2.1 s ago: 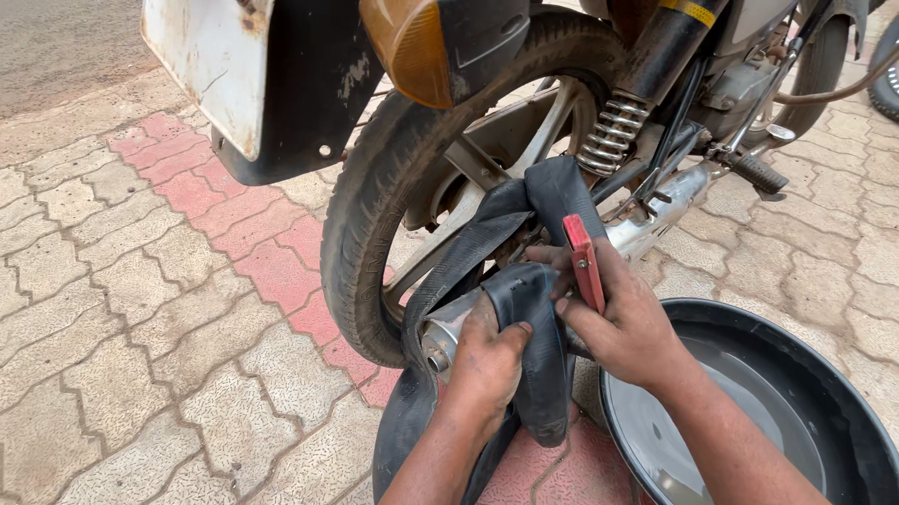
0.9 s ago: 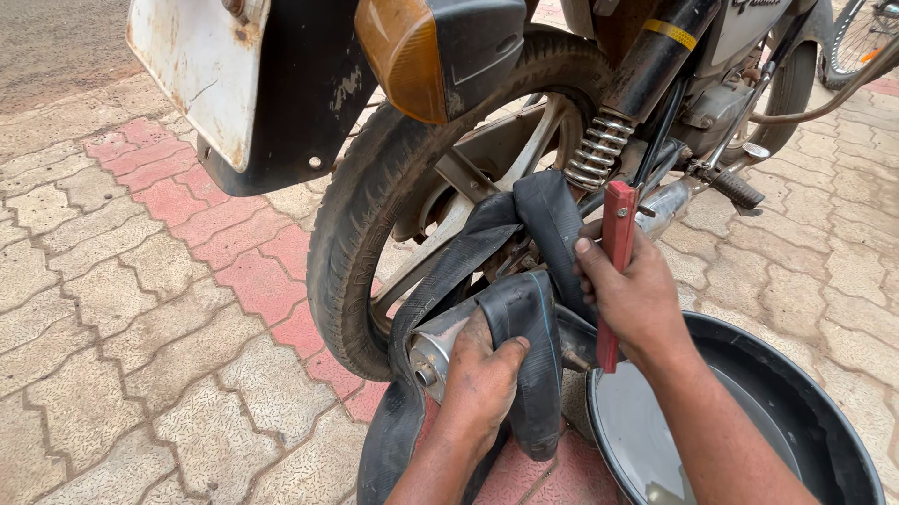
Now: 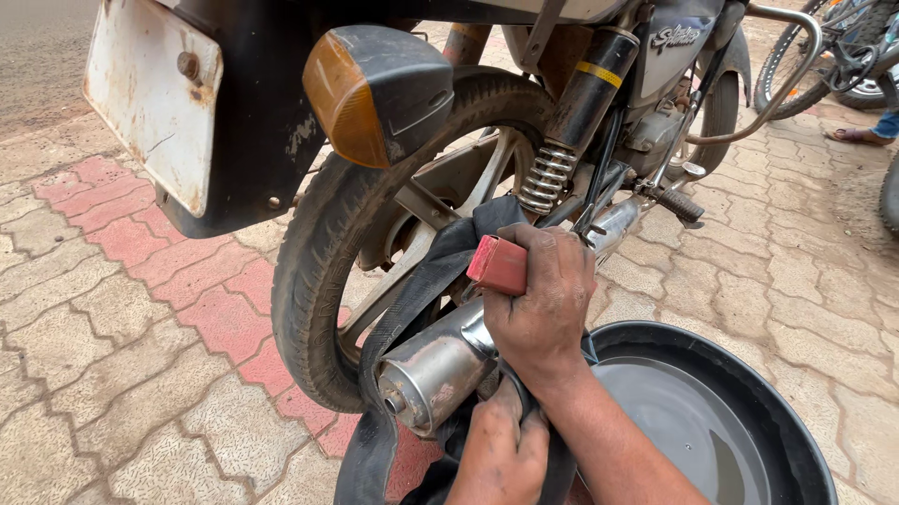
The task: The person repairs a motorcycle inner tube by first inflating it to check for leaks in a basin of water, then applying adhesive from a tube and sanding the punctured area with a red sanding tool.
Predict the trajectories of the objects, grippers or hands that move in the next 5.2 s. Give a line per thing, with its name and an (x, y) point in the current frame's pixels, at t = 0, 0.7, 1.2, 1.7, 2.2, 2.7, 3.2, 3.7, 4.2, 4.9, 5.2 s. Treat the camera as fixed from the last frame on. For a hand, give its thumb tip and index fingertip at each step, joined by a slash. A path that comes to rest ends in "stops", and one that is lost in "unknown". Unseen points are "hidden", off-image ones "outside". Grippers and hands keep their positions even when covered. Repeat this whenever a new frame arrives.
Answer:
black rubber inner tube: (464, 267) (478, 340) (489, 339) (482, 345) (477, 341) (468, 334) (493, 347) (471, 355) (448, 341) (454, 369) (468, 381)
red sanding tool: (500, 267) (586, 296) (547, 348) (539, 344) (546, 342) (547, 325) (555, 430) (550, 349) (503, 396) (492, 373) (493, 370)
left hand: (540, 411)/(531, 377) (475, 357)/(475, 320) (477, 336)/(485, 325) (477, 328)/(476, 319) (450, 322)/(476, 322) (477, 347)/(471, 312) (485, 344)/(487, 326) (461, 338)/(463, 322) (460, 347)/(461, 333) (481, 329)/(471, 332) (483, 330)/(470, 328)
right hand: (493, 268)/(507, 233) (569, 272)/(566, 266) (517, 319)/(509, 311) (500, 321)/(500, 310) (505, 320)/(508, 297) (530, 309)/(526, 283) (488, 364)/(477, 344) (529, 327)/(530, 293) (482, 390)/(476, 284) (481, 379)/(482, 310) (506, 350)/(496, 336)

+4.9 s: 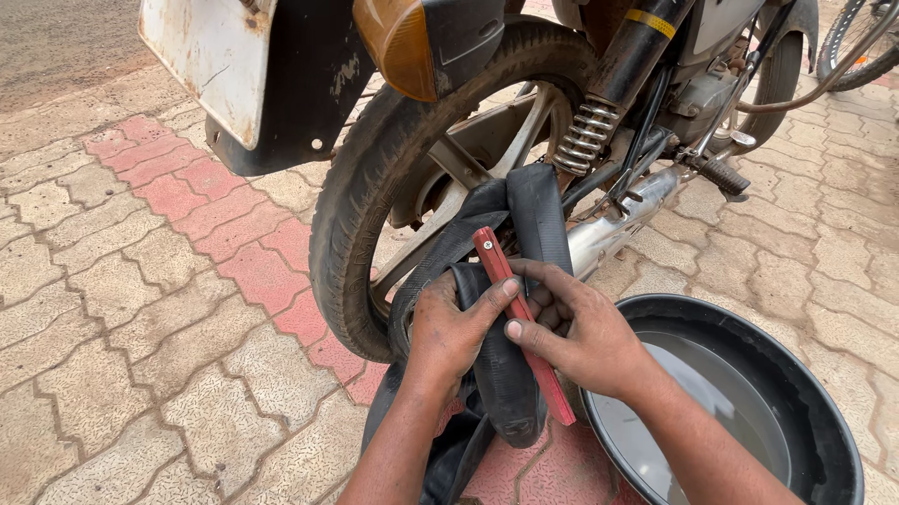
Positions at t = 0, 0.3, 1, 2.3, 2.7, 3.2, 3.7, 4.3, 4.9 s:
black rubber inner tube: (485, 320) (497, 332) (496, 321) (471, 301) (480, 300) (485, 307) (486, 310) (476, 284) (483, 292)
red sanding tool: (523, 325) (523, 324) (529, 330) (504, 309) (516, 265) (521, 293) (524, 321) (504, 307) (513, 251)
left hand: (514, 282)/(502, 286) (517, 282)/(502, 282) (495, 300)/(495, 291) (466, 283)/(470, 272) (476, 286)/(478, 282) (477, 289)/(479, 281) (479, 289)/(482, 277) (482, 293)/(483, 285) (482, 298)/(485, 287)
right hand: (511, 330)/(515, 265) (537, 305)/(527, 292) (514, 318)/(529, 257) (491, 278)/(505, 204) (509, 229)/(533, 165) (514, 257)/(536, 188) (518, 286)/(535, 219) (501, 265)/(522, 199) (513, 215)/(543, 161)

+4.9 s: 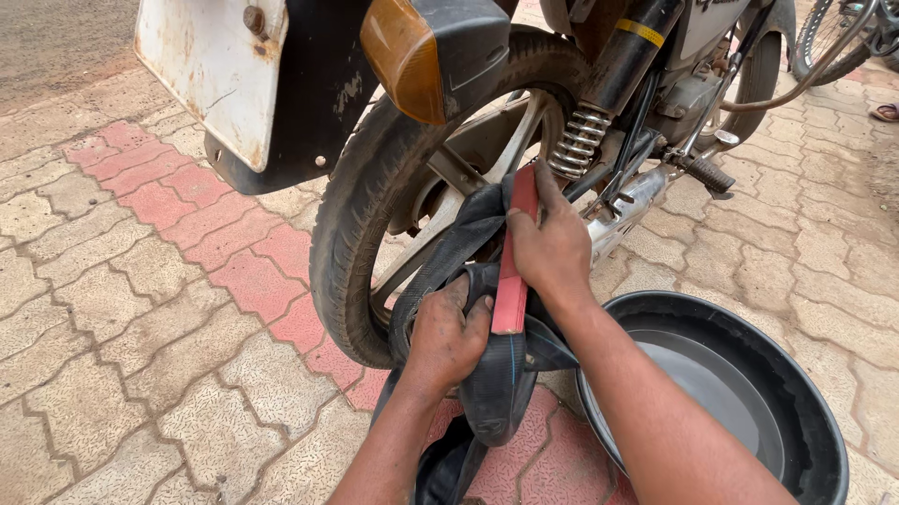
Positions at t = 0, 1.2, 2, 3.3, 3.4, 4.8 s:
black rubber inner tube: (486, 292) (484, 286) (497, 306) (482, 300) (484, 298) (491, 304)
red sanding tool: (515, 250) (523, 340) (545, 322) (831, 215) (623, 286) (527, 285)
left hand: (486, 298)/(488, 287) (490, 300)/(490, 287) (486, 301)/(498, 284) (465, 291)/(469, 268) (467, 293)/(464, 273) (481, 290)/(491, 266)
right hand: (515, 214)/(543, 158) (505, 294)/(518, 224) (537, 284)/(554, 215) (829, 215)/outside (619, 264)/(648, 192) (520, 265)/(538, 197)

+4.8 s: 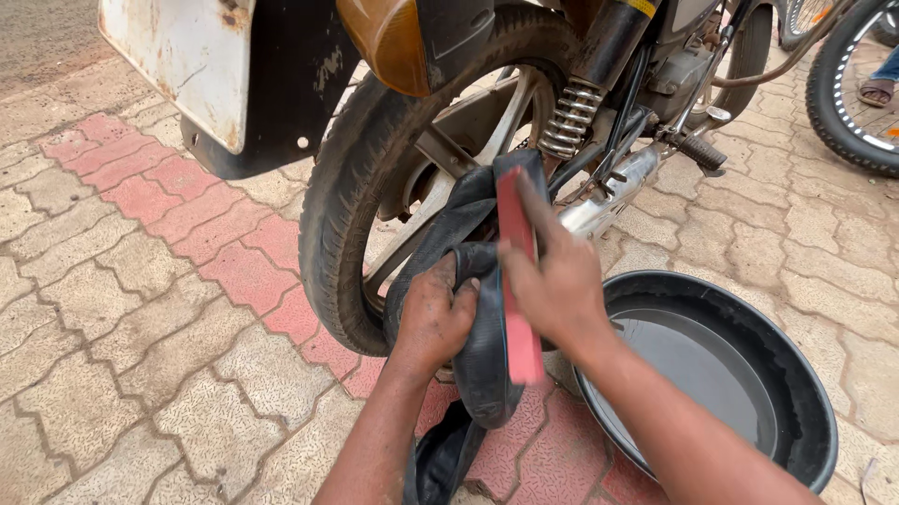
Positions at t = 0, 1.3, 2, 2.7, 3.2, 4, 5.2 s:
black rubber inner tube: (483, 295) (487, 288) (470, 280) (498, 292) (498, 290) (491, 284) (492, 273)
red sanding tool: (518, 275) (525, 275) (508, 325) (550, 251) (539, 288) (531, 242) (525, 251)
left hand: (472, 281)/(482, 257) (475, 280)/(478, 259) (486, 295)/(489, 275) (491, 291)/(484, 282) (492, 292)/(480, 293) (495, 301)/(495, 286) (498, 298)/(495, 287)
right hand: (511, 255)/(528, 185) (522, 251)/(545, 188) (494, 296)/(510, 216) (541, 220)/(577, 153) (533, 258)/(561, 188) (529, 210)/(569, 150) (523, 221)/(555, 164)

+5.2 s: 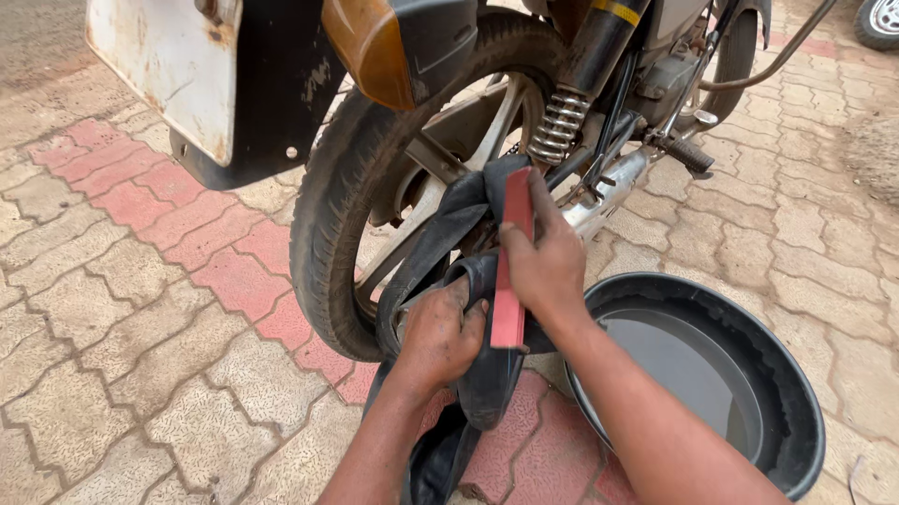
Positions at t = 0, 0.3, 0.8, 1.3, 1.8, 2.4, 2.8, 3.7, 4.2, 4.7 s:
black rubber inner tube: (480, 281) (473, 283) (493, 294) (484, 287) (474, 288) (485, 290) (484, 292) (487, 285) (498, 292) (496, 289)
red sanding tool: (513, 258) (515, 359) (548, 316) (527, 365) (512, 363) (516, 270) (516, 276) (531, 253) (566, 249) (553, 255)
left hand: (486, 305)/(483, 295) (479, 301)/(476, 284) (487, 292)/(483, 273) (487, 297)/(483, 284) (485, 301)/(475, 296) (491, 315)/(476, 311) (491, 314)/(480, 310) (491, 306)/(489, 290) (489, 316)/(491, 292) (486, 313)/(480, 295)
right hand: (509, 229)/(541, 172) (514, 306)/(536, 232) (542, 286)/(567, 218) (518, 329)/(539, 249) (501, 324)/(520, 249) (516, 243)/(545, 186) (513, 239)/(546, 191) (534, 221)/(575, 172) (568, 216)/(609, 171) (546, 225)/(572, 166)

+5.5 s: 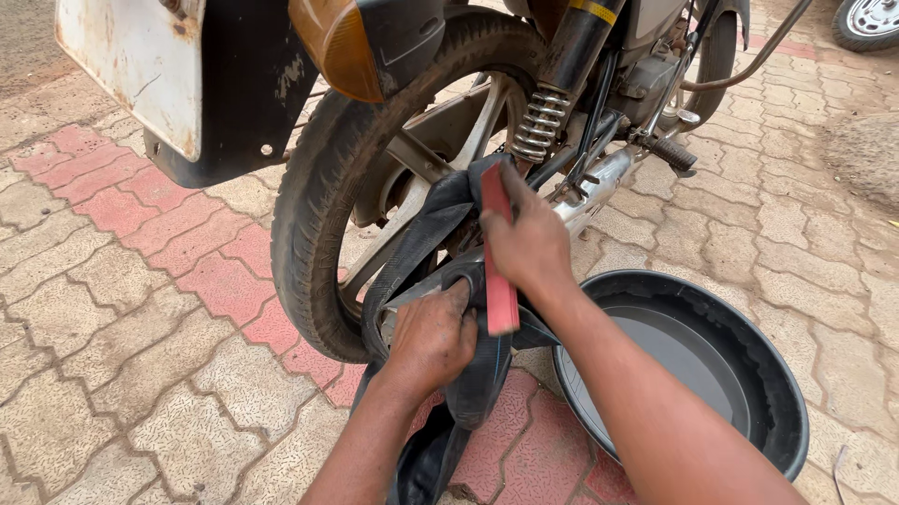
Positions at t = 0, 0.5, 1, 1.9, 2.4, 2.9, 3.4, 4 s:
red sanding tool: (497, 250) (499, 245) (512, 222) (529, 214) (523, 259) (515, 338) (492, 339) (509, 233)
left hand: (471, 311)/(461, 303) (469, 309)/(460, 295) (466, 304)/(464, 283) (468, 304)/(464, 291) (470, 305)/(466, 289) (470, 301)/(472, 280) (467, 306)/(470, 280) (466, 303)/(458, 294)
right hand: (491, 215)/(512, 159) (489, 214)/(509, 157) (507, 192)/(542, 136) (524, 195)/(560, 135) (520, 232)/(553, 168) (519, 284)/(542, 219) (486, 290)/(500, 219) (507, 200)/(539, 145)

